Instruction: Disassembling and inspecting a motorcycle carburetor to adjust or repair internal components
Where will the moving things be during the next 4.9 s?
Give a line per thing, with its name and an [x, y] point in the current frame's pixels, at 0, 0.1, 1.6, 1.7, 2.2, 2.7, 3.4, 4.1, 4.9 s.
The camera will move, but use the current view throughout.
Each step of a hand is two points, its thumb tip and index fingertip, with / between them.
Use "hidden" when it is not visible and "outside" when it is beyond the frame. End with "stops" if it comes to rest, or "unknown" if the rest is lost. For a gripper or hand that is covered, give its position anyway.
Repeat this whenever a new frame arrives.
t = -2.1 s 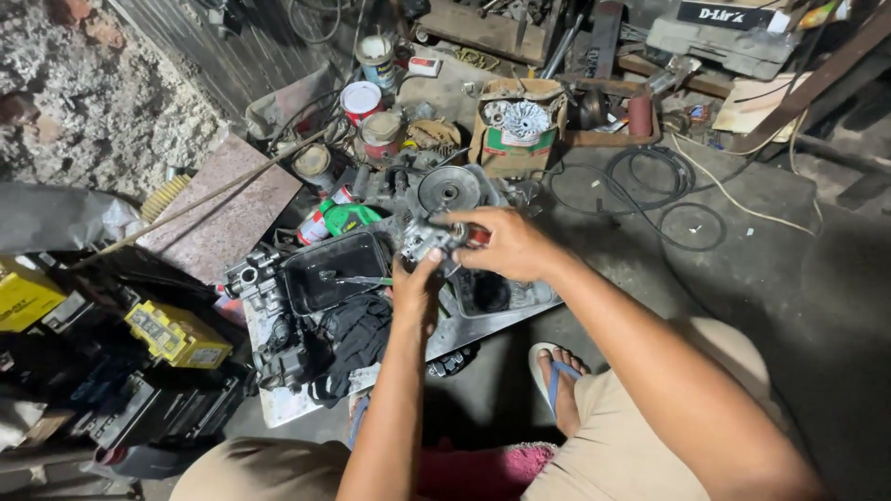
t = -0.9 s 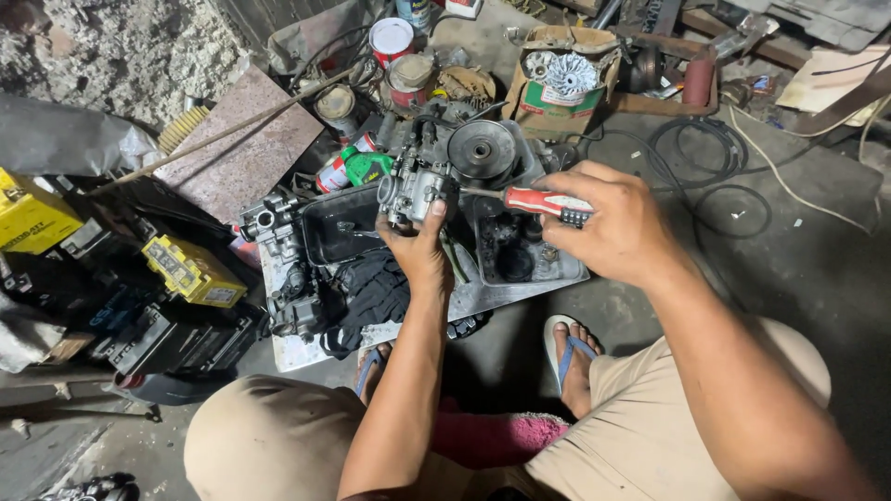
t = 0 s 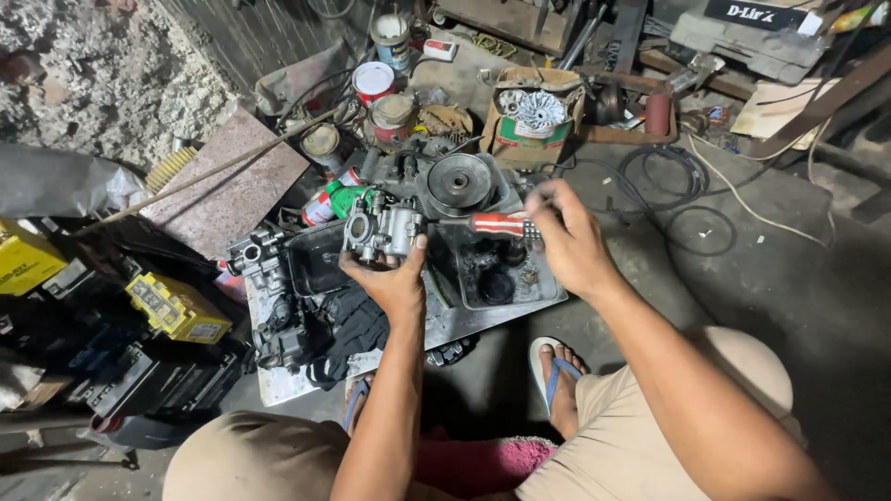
silver metal carburetor body: [384, 230] [384, 229] [387, 234] [387, 235] [385, 239] [405, 233] [368, 212] [389, 212] [404, 223]
screwdriver with stars-and-stripes handle: [490, 223] [498, 220] [503, 230] [502, 229] [499, 243] [509, 242] [450, 252] [434, 284] [416, 321]
left hand: [425, 237]/[348, 245] [423, 237]/[348, 244] [433, 246]/[337, 243] [433, 246]/[342, 239] [441, 254]/[338, 237] [449, 259]/[364, 228] [377, 227]/[352, 224] [391, 233]/[356, 217] [381, 210]/[356, 203]
right hand: [531, 207]/[525, 206] [518, 227]/[526, 203] [525, 216]/[529, 222] [521, 229]/[532, 221] [504, 246]/[521, 269] [513, 256]/[529, 250] [446, 268]/[462, 261] [439, 284]/[449, 274] [435, 216]/[428, 166]

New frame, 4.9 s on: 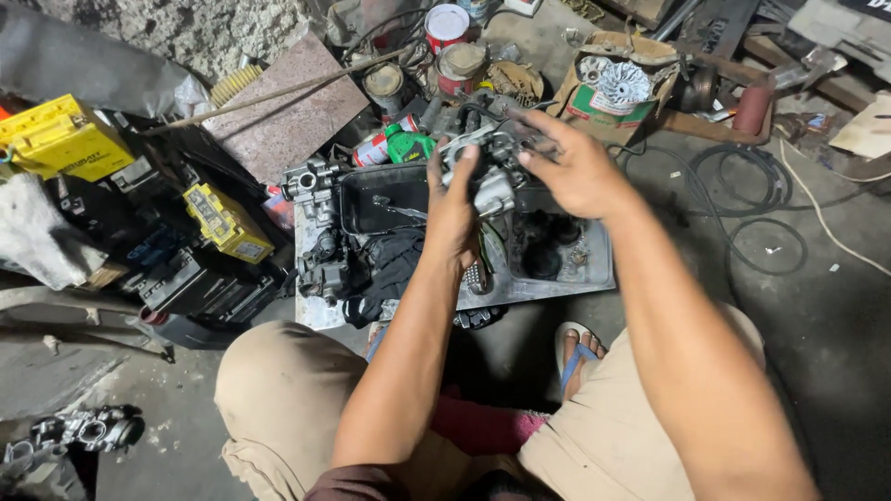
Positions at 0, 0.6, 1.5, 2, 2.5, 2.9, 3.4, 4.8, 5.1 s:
silver metal carburetor body: [484, 164] [526, 163] [526, 167] [541, 158] [524, 146] [522, 147] [518, 145] [517, 151] [519, 153]
black rubber diaphragm with slide: [562, 228] [562, 228] [562, 228] [562, 228] [562, 228] [562, 228] [567, 231] [606, 105] [623, 110]
left hand: [469, 143]/[439, 136] [543, 196]/[494, 133] [537, 211]/[488, 148] [558, 202]/[519, 146] [550, 182]/[495, 143] [547, 179]/[494, 145] [543, 175]/[486, 143] [527, 193]/[478, 135] [525, 196]/[480, 136]
right hand: [516, 163]/[521, 109] [573, 141]/[576, 140] [576, 142]/[571, 131] [611, 126]/[596, 128] [561, 186]/[566, 185] [590, 202]/[587, 196] [574, 235]/[596, 222] [598, 151]/[634, 90] [599, 147]/[654, 80]

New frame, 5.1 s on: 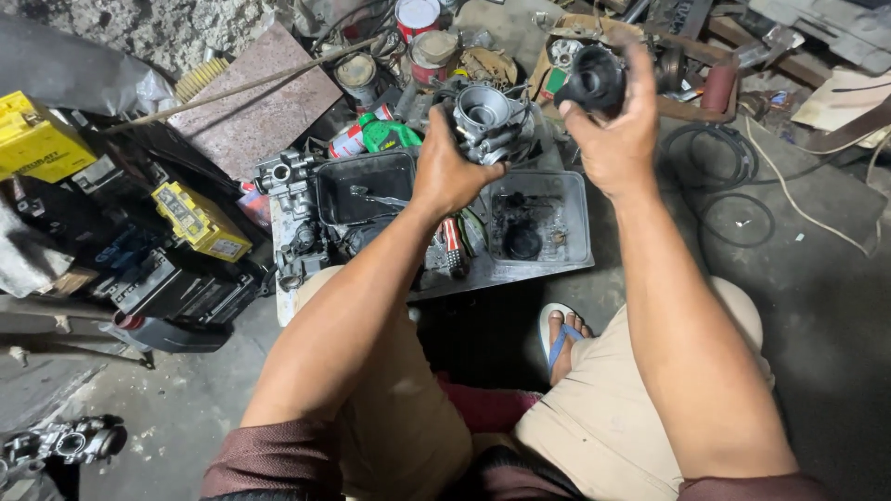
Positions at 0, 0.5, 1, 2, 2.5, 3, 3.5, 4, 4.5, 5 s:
silver metal carburetor body: [491, 125] [508, 138] [507, 144] [509, 140] [510, 140] [507, 135] [501, 134] stops
black rubber diaphragm with slide: [592, 79] [563, 91] [536, 115] [511, 127] [507, 126] [504, 120] [496, 121] stops
left hand: [500, 168]/[452, 110] [511, 186]/[466, 108] [514, 188]/[484, 114] [514, 187]/[486, 108] [515, 184]/[473, 109] [519, 182]/[476, 120] [513, 180]/[470, 119] stops
right hand: [569, 112]/[618, 39] [540, 123]/[577, 60] [519, 141]/[540, 88] [531, 122]/[538, 93] [581, 127]/[585, 121] [567, 236]/[565, 230] [560, 238]/[560, 229] [539, 245]/[552, 233] [534, 232]/[549, 223] [541, 188]/[555, 176]

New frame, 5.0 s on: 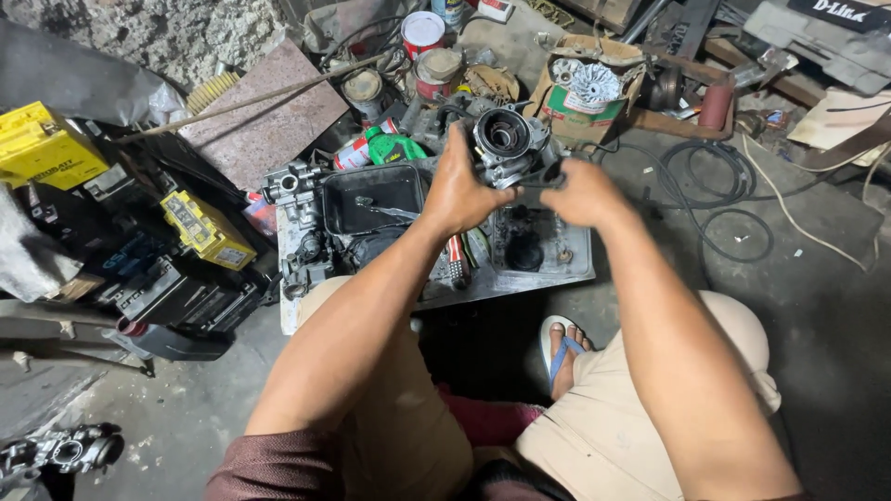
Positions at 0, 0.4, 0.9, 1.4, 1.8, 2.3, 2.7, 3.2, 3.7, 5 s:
metal coil spring: [551, 177] [610, 106] [545, 140] [534, 135] [515, 142] [510, 143] [511, 137] [500, 133] [495, 136] [506, 144]
round black carburetor cap: [523, 253] [523, 253] [523, 253] [523, 253] [523, 253] [523, 253] [523, 253] [523, 253] [513, 239] [550, 121]
left hand: [515, 189]/[475, 131] [506, 194]/[449, 124] [513, 201]/[482, 131] [520, 201]/[481, 135] [518, 200]/[482, 136] [518, 200]/[474, 134] [518, 199]/[457, 126] [521, 190]/[471, 131] [513, 189]/[467, 132] [498, 205]/[461, 143]
right hand: [545, 200]/[559, 188] [583, 119]/[600, 98] [531, 152]/[543, 121] [532, 139]/[550, 99] [516, 141]/[511, 135] [517, 138]/[512, 136] [544, 123]/[550, 95] [521, 245]/[538, 231] [510, 257]/[534, 242] [537, 144]/[551, 96]

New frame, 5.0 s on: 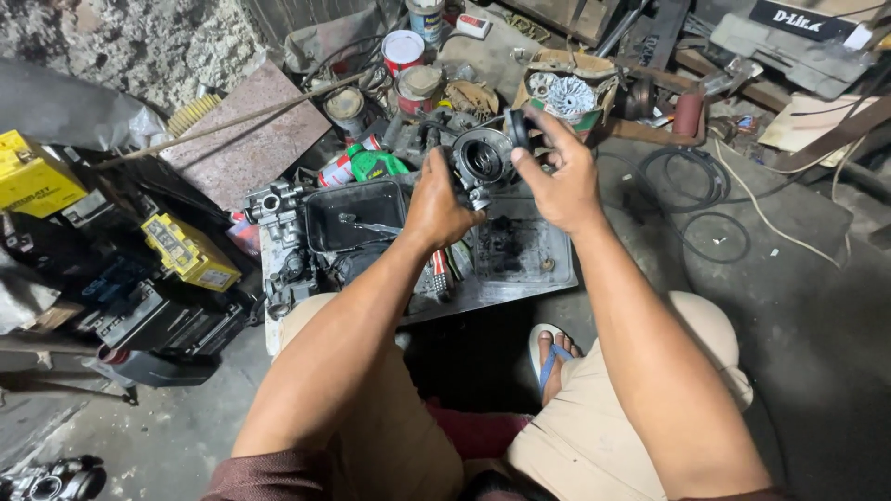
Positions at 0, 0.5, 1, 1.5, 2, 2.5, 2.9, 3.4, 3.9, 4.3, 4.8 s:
silver metal carburetor body: [482, 164] [478, 165] [480, 169] [484, 161] [484, 160] [482, 154] [481, 154] [471, 149] [448, 158] [443, 147] [440, 143]
round black carburetor cap: [519, 134] [503, 150] [495, 157] [504, 162] [508, 161] [507, 157] [504, 159] [508, 158] [471, 166] [447, 144] [445, 142]
left hand: [481, 215]/[442, 156] [487, 211]/[439, 144] [489, 211]/[448, 141] [497, 212]/[464, 145] [490, 203]/[468, 135] [480, 199]/[467, 130] [472, 197]/[466, 129] [460, 150]/[429, 108] [479, 178]/[439, 147] [462, 141]/[414, 133] [457, 140]/[411, 127]
right hand: [514, 155]/[525, 110] [496, 180]/[499, 129] [487, 177]/[501, 132] [481, 171]/[524, 145] [480, 172]/[521, 139] [484, 173]/[512, 138] [482, 170]/[508, 138] [479, 180]/[506, 128] [461, 199]/[462, 143] [459, 176]/[479, 132] [460, 173]/[482, 141]

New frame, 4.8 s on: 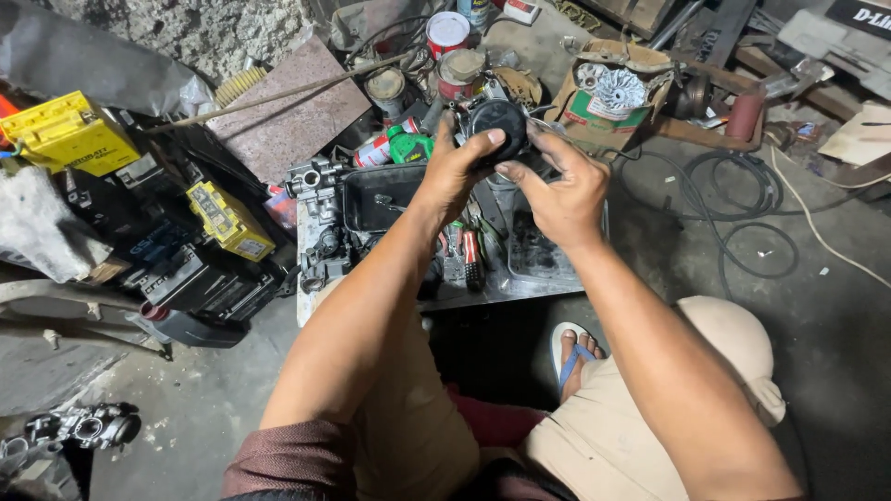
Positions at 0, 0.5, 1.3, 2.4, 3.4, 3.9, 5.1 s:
silver metal carburetor body: [484, 132] [493, 124] [498, 130] [498, 130] [498, 126] [496, 125] [502, 130]
round black carburetor cap: [497, 131] [511, 136] [511, 142] [511, 146] [506, 140] [504, 141] [517, 145]
left hand: [503, 130]/[453, 114] [525, 147]/[477, 104] [526, 150]/[481, 114] [529, 166]/[481, 99] [514, 152]/[476, 101] [515, 155]/[465, 97] [538, 173]/[482, 103]
right hand: [502, 164]/[529, 133] [494, 171]/[525, 111] [503, 180]/[524, 118] [502, 179]/[525, 120] [498, 172]/[543, 132] [496, 170]/[538, 141] [517, 181]/[527, 116]

